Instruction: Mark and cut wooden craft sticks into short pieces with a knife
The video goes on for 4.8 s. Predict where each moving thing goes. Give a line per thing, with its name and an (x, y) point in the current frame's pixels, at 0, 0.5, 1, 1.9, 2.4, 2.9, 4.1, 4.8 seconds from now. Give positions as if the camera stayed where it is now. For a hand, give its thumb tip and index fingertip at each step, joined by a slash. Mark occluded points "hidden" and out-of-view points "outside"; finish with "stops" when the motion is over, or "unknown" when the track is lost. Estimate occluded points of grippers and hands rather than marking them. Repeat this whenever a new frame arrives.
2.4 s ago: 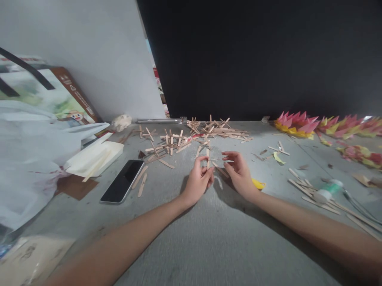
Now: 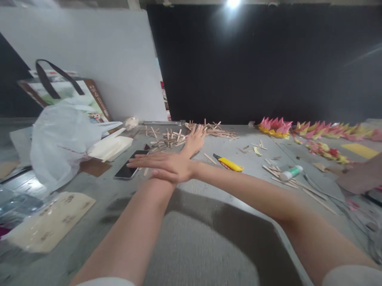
wooden craft stick: (210, 159) (210, 159) (210, 159) hidden hidden hidden (226, 191) (225, 188)
wooden craft stick: hidden hidden hidden hidden hidden (277, 170) (256, 170) (257, 171)
left hand: (203, 139)/(207, 130) (189, 130)/(189, 122) (193, 137)/(196, 130) (216, 169)/(218, 164) (213, 183)/(216, 176) (212, 184)/(216, 177) (224, 192)/(234, 186) (224, 189)/(221, 182)
right hand: (154, 170)/(135, 165) (208, 127)/(210, 117) (231, 132)/(232, 131) (284, 163)/(280, 163) unknown

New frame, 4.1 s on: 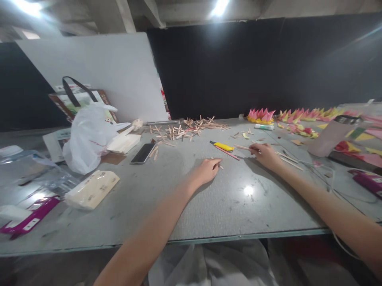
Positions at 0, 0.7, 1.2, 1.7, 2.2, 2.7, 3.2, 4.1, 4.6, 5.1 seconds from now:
wooden craft stick: (218, 164) (218, 165) (218, 165) (217, 164) (213, 161) (209, 159) (205, 156) (209, 152) (208, 153) hidden
wooden craft stick: (242, 148) (242, 148) (241, 149) (239, 152) (207, 149) (207, 148) (199, 147) (205, 152) (204, 152) (214, 159)
left hand: (216, 165)/(225, 160) (217, 164)/(215, 161) (221, 168)/(216, 161) (220, 168)/(215, 160) (213, 155)/(216, 157) (212, 151)/(213, 155) (202, 150)/(201, 156) (208, 157)/(207, 161) (210, 156)/(208, 161) unknown
right hand: (251, 149)/(249, 151) (250, 150)/(248, 152) (250, 151)/(248, 153) (245, 153)/(243, 156) (215, 152)/(215, 156) (213, 155)/(214, 161) (217, 162)/(220, 163) (239, 143)/(238, 145) (229, 150)/(230, 150) (216, 155)/(214, 152)

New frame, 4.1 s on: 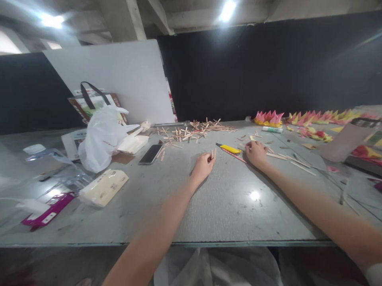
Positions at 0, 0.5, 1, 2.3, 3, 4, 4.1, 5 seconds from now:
wooden craft stick: (215, 153) (214, 154) hidden (223, 164) (224, 162) (218, 157) (217, 157) hidden
wooden craft stick: (212, 154) (211, 153) (220, 161) (226, 159) (226, 158) (215, 153) (215, 154) (213, 161)
right hand: (246, 145)/(245, 147) (236, 152)/(237, 152) (223, 157)/(221, 153) (230, 150)/(231, 154) (262, 136)/(260, 138) (234, 152)/(232, 146) (233, 154)/(231, 148) (236, 153)/(236, 155)

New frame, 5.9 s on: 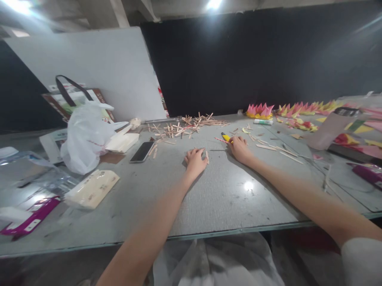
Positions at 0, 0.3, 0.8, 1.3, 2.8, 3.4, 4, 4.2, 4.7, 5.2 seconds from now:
red pencil: (222, 141) (222, 140) (222, 138) (226, 139) (223, 137) (211, 113) (199, 100) (197, 96) (201, 101) (202, 102)
wooden craft stick: (207, 156) (203, 155) (201, 157) (200, 158) (200, 158) (206, 148) (203, 143) stops
left hand: (205, 158)/(205, 150) (203, 157)/(203, 146) (201, 157)/(201, 154) (203, 159)/(200, 154) (203, 160)/(198, 154) (208, 151)/(205, 147) (204, 144)/(204, 140) (203, 144)/(203, 139) (203, 143)/(204, 138) (206, 147)/(205, 138)
right hand: (228, 144)/(228, 144) (230, 142)/(228, 144) (230, 142)/(228, 141) (230, 142)/(228, 140) (233, 142)/(231, 137) (221, 133)/(217, 130) (214, 130)/(214, 139) (214, 127)/(211, 131) (208, 130)/(208, 136) (209, 132)/(206, 135)

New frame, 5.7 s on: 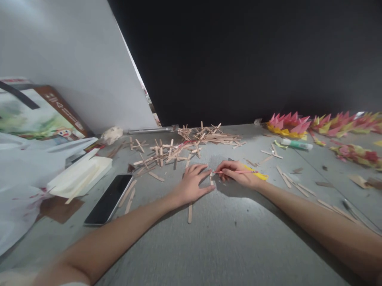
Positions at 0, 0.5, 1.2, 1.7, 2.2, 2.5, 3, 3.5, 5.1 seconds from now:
left hand: (214, 188)/(213, 172) (212, 185)/(210, 173) (212, 184)/(210, 172) (212, 185)/(210, 173) (211, 185)/(210, 173) (212, 184)/(211, 173) (207, 178)/(210, 170) (201, 176)/(208, 171) (209, 184)/(212, 174)

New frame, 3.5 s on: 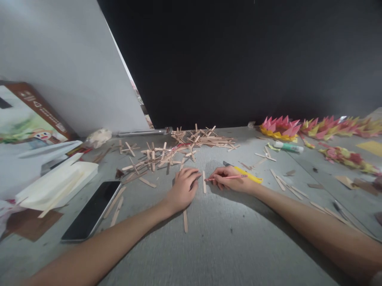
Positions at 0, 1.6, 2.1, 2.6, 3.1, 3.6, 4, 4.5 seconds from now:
left hand: (196, 181)/(204, 176) (204, 190)/(207, 179) unknown

